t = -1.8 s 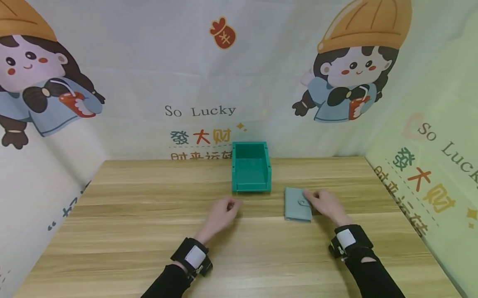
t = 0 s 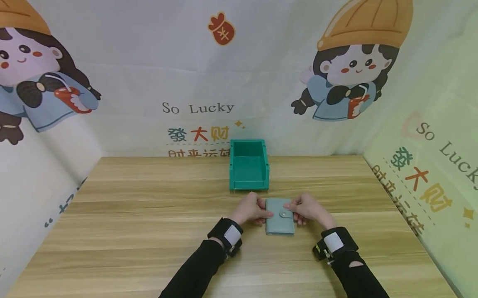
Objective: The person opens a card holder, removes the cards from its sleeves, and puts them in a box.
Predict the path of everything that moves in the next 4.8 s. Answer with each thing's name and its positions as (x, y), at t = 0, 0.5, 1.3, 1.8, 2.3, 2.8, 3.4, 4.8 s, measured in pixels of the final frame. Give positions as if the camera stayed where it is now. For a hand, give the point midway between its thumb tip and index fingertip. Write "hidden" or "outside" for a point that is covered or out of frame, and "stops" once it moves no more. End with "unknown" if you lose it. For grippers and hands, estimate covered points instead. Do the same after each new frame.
pale green card holder: (280, 216) (261, 224) (247, 232) stops
left hand: (261, 210) (243, 221) (228, 229) stops
right hand: (279, 206) (262, 212) (249, 219) (247, 219) (246, 226) (244, 228) (246, 226) (252, 224)

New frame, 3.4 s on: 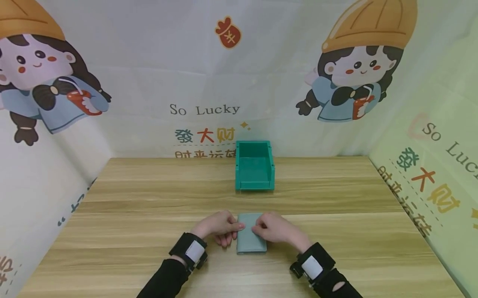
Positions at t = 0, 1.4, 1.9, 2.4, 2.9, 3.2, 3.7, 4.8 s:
left hand: (233, 226) (233, 226) (233, 226) (233, 227) (233, 227) (233, 226) (234, 225) (241, 216)
right hand: (251, 225) (258, 224) (270, 224) (275, 227) (262, 217) (258, 220) (259, 220) (250, 222)

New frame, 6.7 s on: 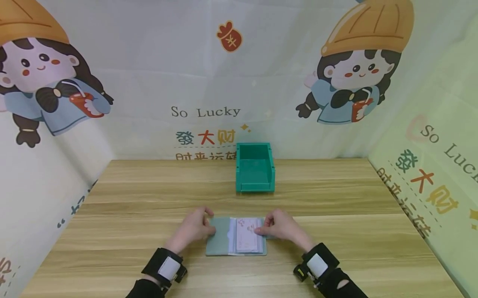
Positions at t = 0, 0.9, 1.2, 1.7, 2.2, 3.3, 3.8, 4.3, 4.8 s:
pale pink patterned card: (247, 235) (247, 235) (247, 235) (246, 235) (246, 235) (245, 235) (243, 235) (230, 234) (234, 223)
left hand: (210, 219) (231, 225) (231, 226) (232, 227) (231, 227) (230, 226) (226, 226) (217, 226) (219, 218)

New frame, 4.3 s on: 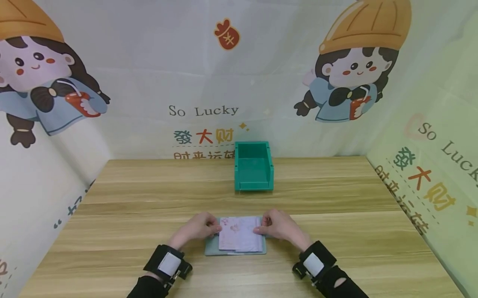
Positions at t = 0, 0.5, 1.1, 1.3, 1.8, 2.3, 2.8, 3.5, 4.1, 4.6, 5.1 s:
pale pink patterned card: (229, 233) (233, 222) (255, 207) (256, 192) (251, 169) (250, 170) (247, 175) stops
left hand: (216, 225) (218, 217) (235, 216) (237, 218) (238, 222) (238, 222) (237, 223) (238, 222) (238, 221) (237, 216) (237, 207)
right hand: (253, 224) (248, 217) (253, 202) (254, 189) (250, 168) (246, 166) (245, 167) (243, 171) (247, 207) (244, 212) (243, 215)

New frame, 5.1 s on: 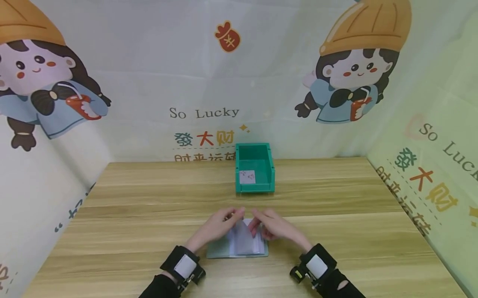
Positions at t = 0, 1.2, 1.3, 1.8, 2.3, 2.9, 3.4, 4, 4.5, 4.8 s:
pale pink patterned card: hidden (248, 236) (248, 236) (248, 236) (248, 236) (247, 236) (246, 236) (241, 236) (231, 235) (222, 235)
left hand: (238, 209) (232, 224) (232, 224) (232, 227) (232, 226) (232, 227) (231, 225) (226, 225) (217, 226) (210, 225)
right hand: (245, 217) (252, 227) stops

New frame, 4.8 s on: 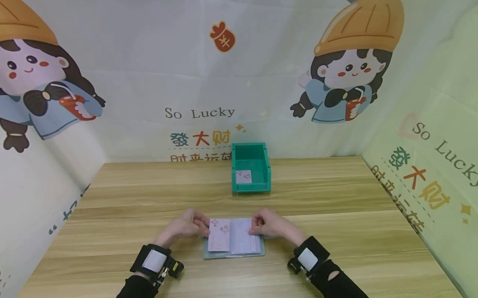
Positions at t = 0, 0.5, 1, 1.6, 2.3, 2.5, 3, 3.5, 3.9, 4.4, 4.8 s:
pale pink patterned card: (219, 235) (234, 227) (246, 218) (253, 186) (246, 171) (246, 174) stops
left hand: (206, 225) (220, 219) (230, 221) (232, 225) (232, 225) (232, 225) (232, 225) (232, 225) (232, 223) stops
right hand: (246, 226) (239, 219) (246, 212) (252, 184) (243, 169) (242, 170) (242, 169) (241, 180) (244, 210) (242, 216) (245, 217)

